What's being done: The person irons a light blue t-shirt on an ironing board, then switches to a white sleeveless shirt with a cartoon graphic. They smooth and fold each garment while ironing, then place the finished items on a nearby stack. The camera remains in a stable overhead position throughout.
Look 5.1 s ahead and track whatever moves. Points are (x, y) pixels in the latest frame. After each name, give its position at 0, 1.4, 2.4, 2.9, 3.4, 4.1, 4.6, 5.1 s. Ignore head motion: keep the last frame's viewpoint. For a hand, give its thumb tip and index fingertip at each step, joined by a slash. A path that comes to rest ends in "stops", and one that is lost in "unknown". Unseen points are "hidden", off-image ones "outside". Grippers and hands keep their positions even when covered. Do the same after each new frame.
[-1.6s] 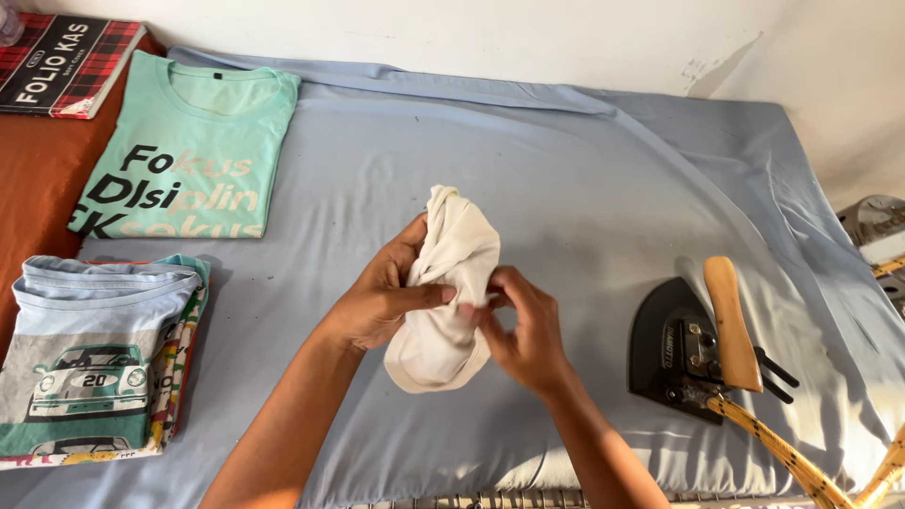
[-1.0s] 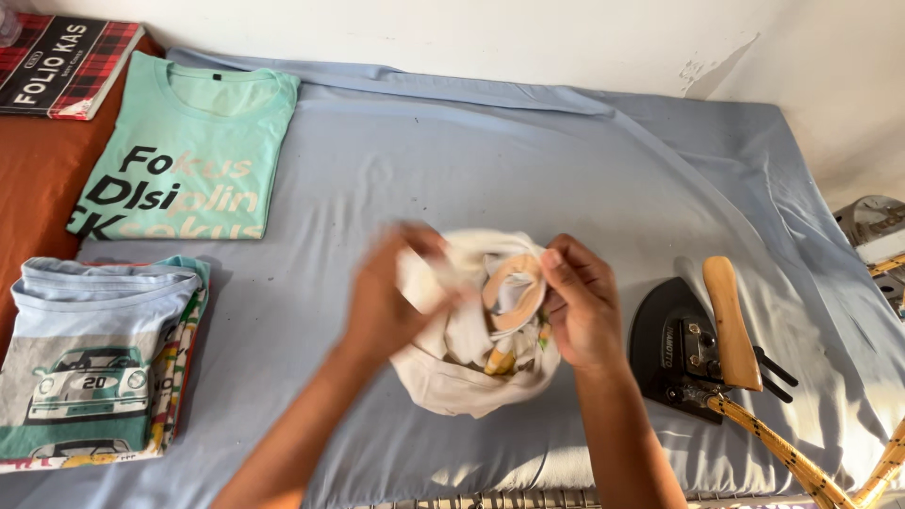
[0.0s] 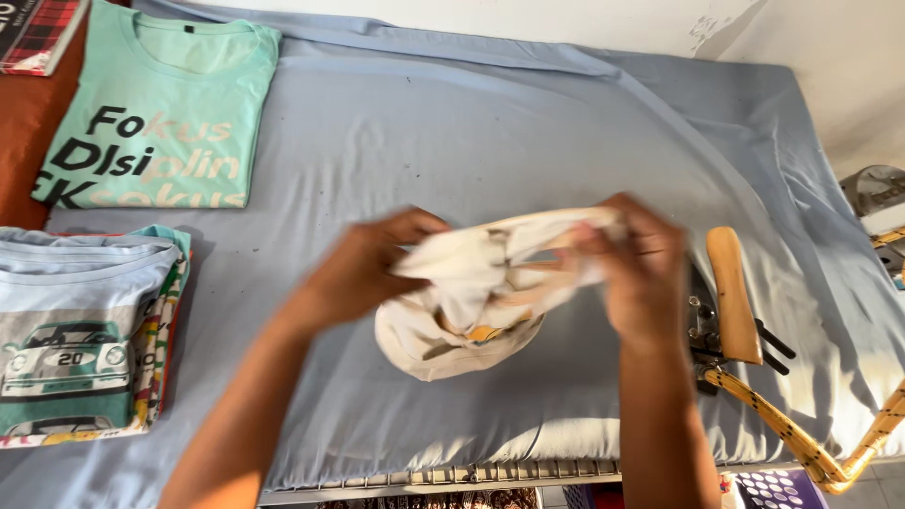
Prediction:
white sleeveless cartoon shirt with orange trim: (474, 293) (501, 285) (487, 223) (485, 239) (518, 164) (464, 278) (465, 281) (539, 289)
left hand: (436, 281)/(452, 233) (431, 206)/(429, 164) (330, 231)/(333, 201) (297, 189)/(297, 148) (321, 195)/(315, 157) (339, 400)/(353, 369) (519, 189)/(539, 182) (494, 144)/(488, 131)
right hand: (583, 224)/(584, 236) (692, 218)/(707, 186) (669, 233)/(676, 211) (707, 209)/(717, 191) unknown

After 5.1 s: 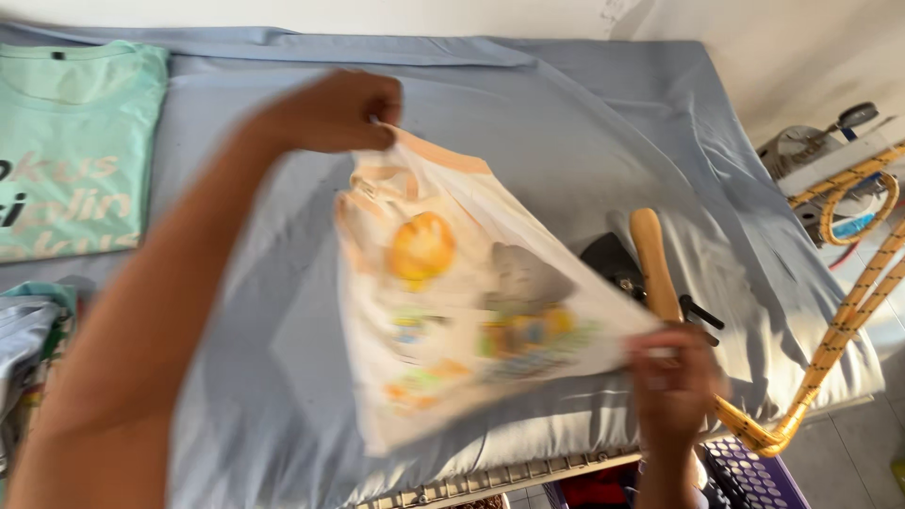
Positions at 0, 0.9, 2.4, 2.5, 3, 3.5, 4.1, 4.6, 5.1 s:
white sleeveless cartoon shirt with orange trim: (460, 290) (396, 234) (390, 247) (389, 255) (400, 289) (397, 297) (405, 301) (401, 288) (396, 301)
left hand: (386, 144)/(378, 130) (254, 308)/(252, 286) (248, 333)/(265, 316) (239, 347)/(252, 333) (271, 201)/(268, 190) (304, 195)/(289, 200) (423, 240)/(432, 198) (483, 203)/(482, 160) (461, 208)/(481, 188)
right hand: (628, 340)/(646, 336) (529, 323)/(529, 308) (527, 344)/(521, 338) (537, 355)/(532, 349) (499, 244)/(508, 226) (506, 167)/(515, 176) (447, 256)/(460, 211) (520, 331)/(545, 298) (516, 355)/(528, 356)

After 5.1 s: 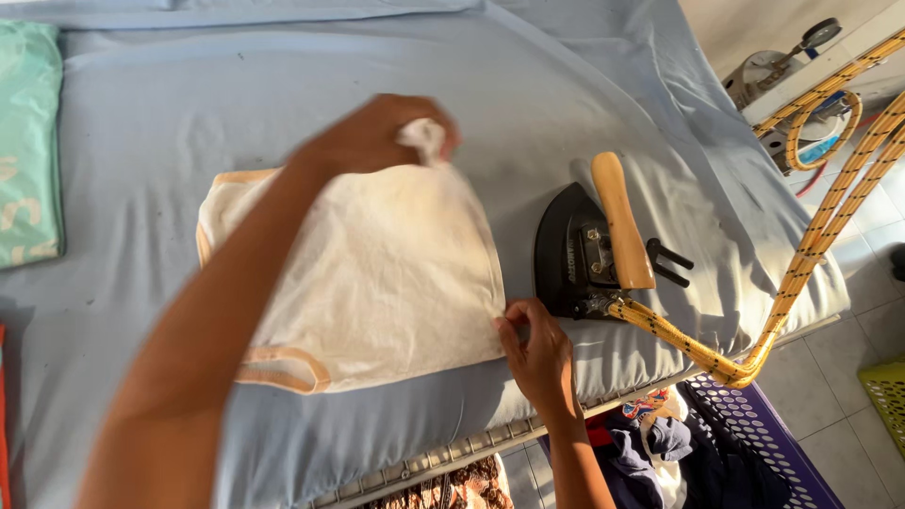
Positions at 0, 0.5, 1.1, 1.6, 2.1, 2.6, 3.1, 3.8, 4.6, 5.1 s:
white sleeveless cartoon shirt with orange trim: (365, 276) (334, 293) (321, 228) (364, 175) (362, 193) (367, 177) (359, 213) (354, 215) (338, 238) (400, 295)
left hand: (421, 170)/(440, 146) (201, 278)/(224, 248) (73, 65)/(56, 32) (250, 12)/outside (284, 277)/(229, 294) (276, 243)/(263, 229) (284, 341)/(268, 311) (238, 344)/(253, 320) (391, 343)/(395, 326) (265, 266)/(238, 227)
right hand: (495, 318)/(507, 318) (518, 339)/(523, 329) (580, 114)/(608, 85) (481, 71)/(485, 58) (421, 317)/(440, 275) (459, 270)/(464, 260) (450, 337)/(448, 312) (459, 281)/(448, 262) (468, 261)/(463, 247) (551, 202)/(557, 186)

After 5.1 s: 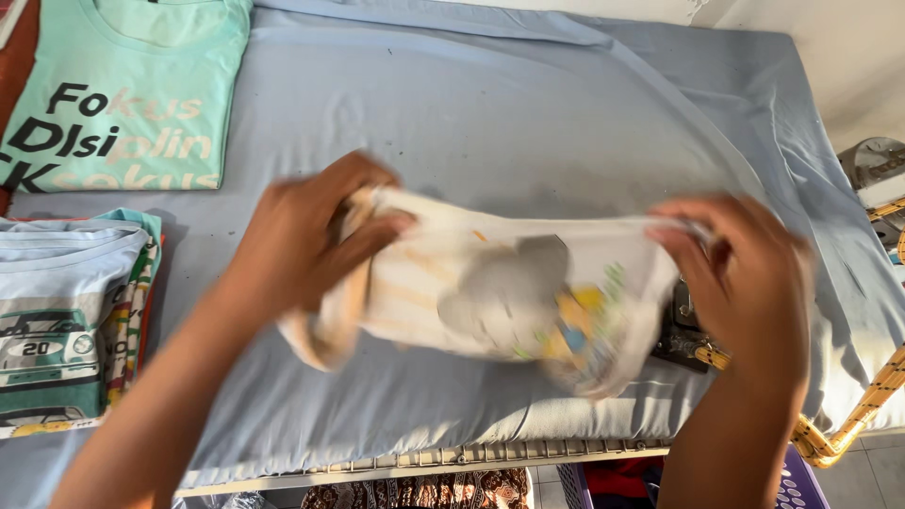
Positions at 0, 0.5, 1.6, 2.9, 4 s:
white sleeveless cartoon shirt with orange trim: (495, 286) (567, 83) (450, 260) stops
black iron with wooden handle: (684, 325) (684, 325) (684, 325) (684, 325) (559, 231)
left hand: (396, 231)/(380, 194) (361, 18)/(366, 15) (323, 210)/(329, 202) (440, 215)/(446, 168) (360, 182)/(367, 161)
right hand: (658, 230)/(667, 216) (734, 94)/(725, 80) (576, 319)/(574, 302) (559, 262)/(587, 211) (574, 231)/(602, 185)

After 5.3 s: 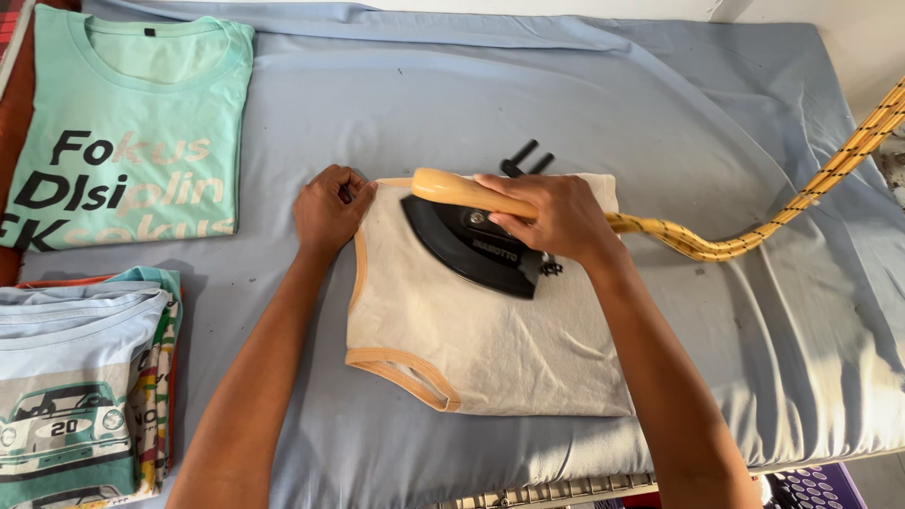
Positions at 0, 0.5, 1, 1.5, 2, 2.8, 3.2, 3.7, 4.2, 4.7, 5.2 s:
black iron with wooden handle: (478, 238) (444, 245) (463, 293) (481, 283) (526, 249) (564, 367) (601, 330) (612, 264) (600, 252) (553, 234) (489, 214)
left hand: (373, 186)/(360, 197) (344, 172)/(350, 173) (331, 234)/(317, 214) (366, 305)/(338, 279) (497, 412)/(503, 405) (405, 256)/(399, 209) (400, 255)/(395, 209) (392, 252)/(389, 209) (377, 218)/(379, 183) (354, 198)/(372, 183) (355, 201)/(363, 187)
right hand: (491, 220)/(477, 175) (458, 229)/(436, 182) (488, 292)/(455, 252) (506, 275)/(474, 244) (552, 242)/(535, 196) (602, 387)/(562, 353) (620, 328)/(636, 279) (635, 237)/(661, 205) (621, 232)/(625, 188) (562, 221)/(573, 178) (494, 188)/(500, 154)

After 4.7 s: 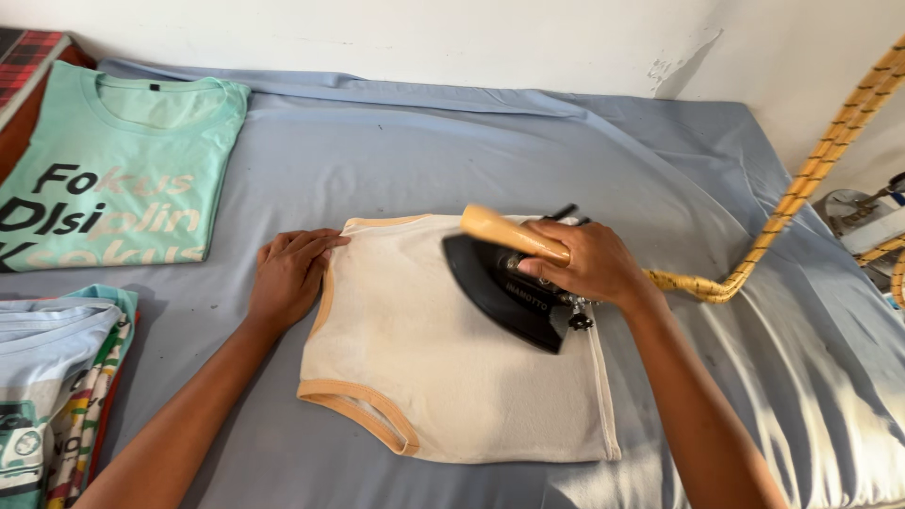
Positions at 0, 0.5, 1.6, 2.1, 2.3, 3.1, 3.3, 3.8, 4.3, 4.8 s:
black iron with wooden handle: (512, 280) (451, 263) (410, 313) (421, 360) (453, 349) (482, 396) (506, 419) (588, 365) (595, 290) (582, 283)
left hand: (326, 253)/(344, 240) (327, 255)/(335, 243) (334, 264)/(332, 242) (344, 273)/(328, 226) (342, 280)/(359, 261) (388, 293)/(389, 254) (388, 291)/(380, 249) (392, 300)/(382, 255) (356, 271)/(359, 231) (358, 273)/(360, 235)
right hand: (518, 266)/(527, 229) (453, 238)/(460, 210) (418, 305)/(411, 267) (432, 350)/(431, 308) (460, 325)/(476, 295) (502, 401)/(498, 363) (532, 423)/(532, 372) (606, 344)/(637, 320) (604, 265)/(634, 252) (593, 252)/(615, 241)

